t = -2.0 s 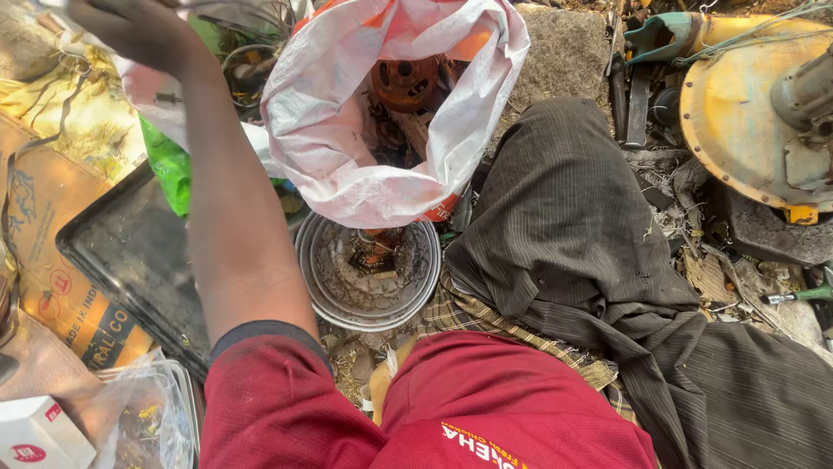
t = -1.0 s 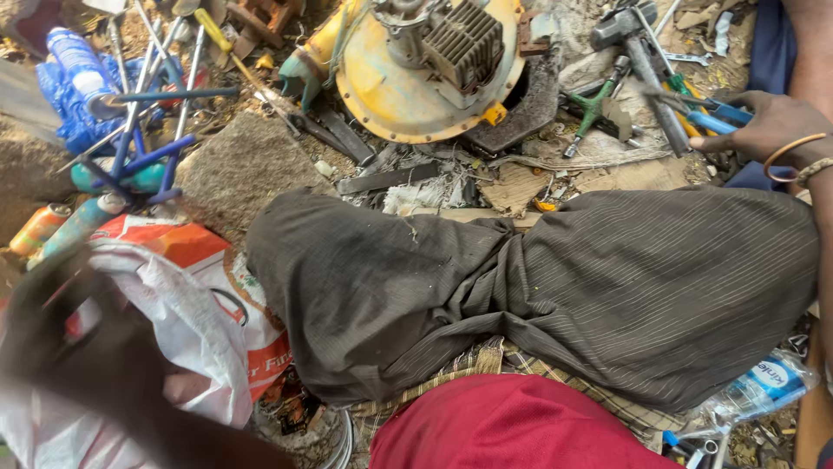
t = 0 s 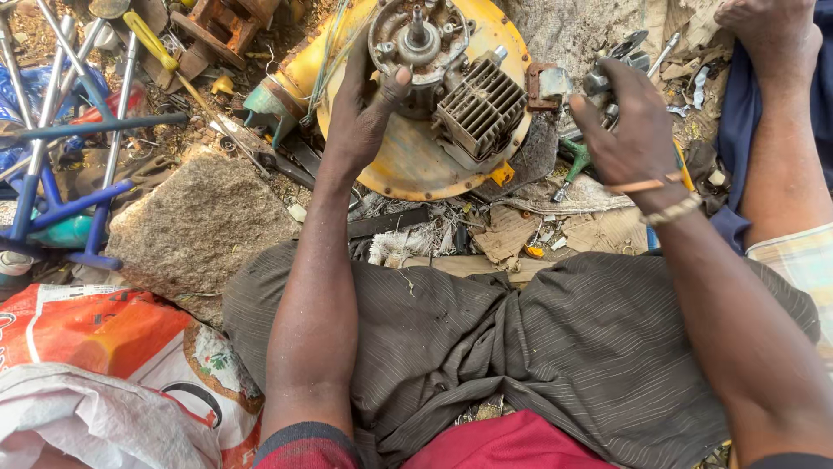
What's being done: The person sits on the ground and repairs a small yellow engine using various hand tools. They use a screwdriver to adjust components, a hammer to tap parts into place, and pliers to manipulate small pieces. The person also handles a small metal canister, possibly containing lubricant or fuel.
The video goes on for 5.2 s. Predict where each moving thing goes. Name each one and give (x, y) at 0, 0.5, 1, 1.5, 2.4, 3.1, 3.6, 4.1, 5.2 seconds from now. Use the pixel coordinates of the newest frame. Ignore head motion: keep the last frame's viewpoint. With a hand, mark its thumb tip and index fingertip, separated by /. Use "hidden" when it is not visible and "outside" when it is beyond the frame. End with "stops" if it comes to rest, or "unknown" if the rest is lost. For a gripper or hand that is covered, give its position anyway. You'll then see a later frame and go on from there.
small engine with yellow blower housing: (423, 94) (433, 105) (431, 137) (426, 136) (449, 110) (429, 122) (415, 123) (406, 122) (402, 110)
blue-handled pliers: (659, 158) (650, 173) stops
left hand: (409, 81)/(368, 26) (418, 132)/(385, 56) (392, 110)/(385, 89) (385, 105)/(385, 86) (375, 95)/(397, 80) (360, 115)/(379, 120) (349, 145)/(360, 130) (352, 115)/(350, 103) (343, 5)/(360, 34)
right hand: (576, 102)/(605, 68) (549, 132)/(572, 98) (514, 189)/(539, 154) (515, 164)/(525, 168) (543, 119)/(558, 119) (530, 149)/(554, 148) (515, 148)/(538, 146) (505, 134)/(518, 139) outside/(832, 318)

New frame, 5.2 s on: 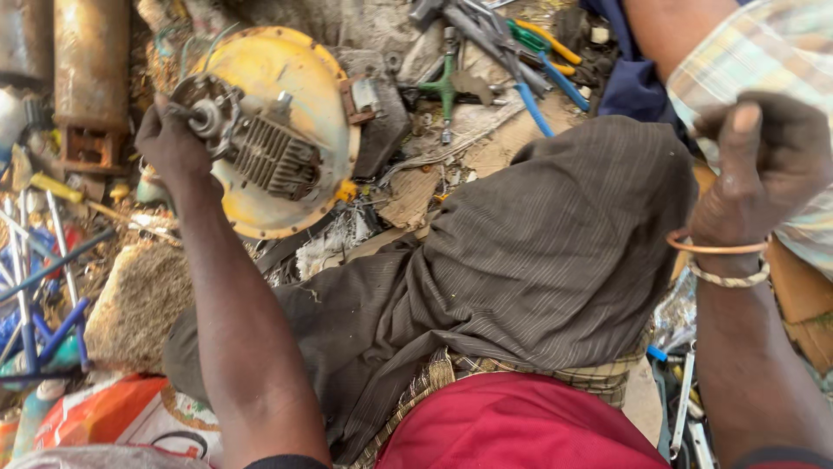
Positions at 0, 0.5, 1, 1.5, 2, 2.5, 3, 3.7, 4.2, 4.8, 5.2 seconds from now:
small engine with yellow blower housing: (267, 133) (265, 136) (260, 169) (258, 171) (266, 152) (244, 157) stops
small silver wrench: outside outside outside outside outside (315, 151) (278, 150) (303, 162) (299, 165) (291, 165) (291, 160)
left hand: (153, 80)/(185, 93) (146, 102)/(170, 97) (185, 208)/(201, 190) (157, 154)/(168, 148) (255, 183)/(245, 180) (252, 185)/(253, 180) (250, 172)/(256, 177) stops
right hand: (740, 124)/(738, 122) (711, 115)/(708, 125) (496, 14)/outside outside outside (331, 146)/(340, 128) (304, 142)/(307, 130) (334, 153)/(331, 147) (327, 156)/(326, 150) (315, 155)/(316, 149) (316, 145)/(315, 136)

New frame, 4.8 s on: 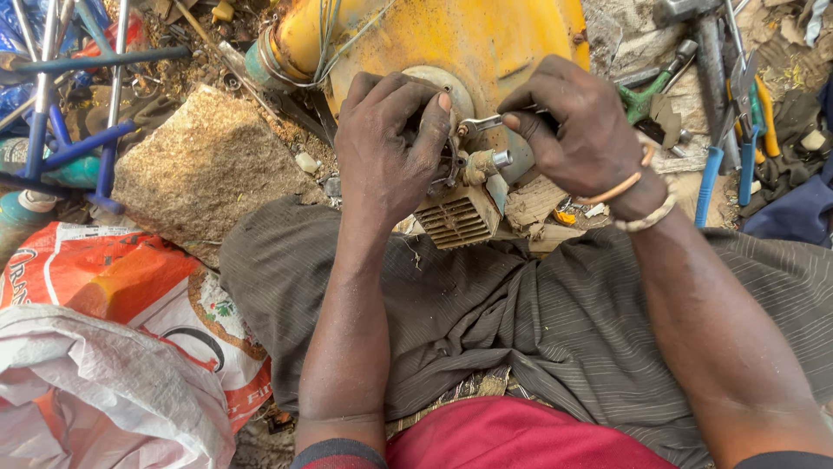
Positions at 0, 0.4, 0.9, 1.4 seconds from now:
right hand: (506, 116)/(512, 112) (517, 108)/(524, 97) (513, 130)/(526, 131) (505, 133)/(512, 148)

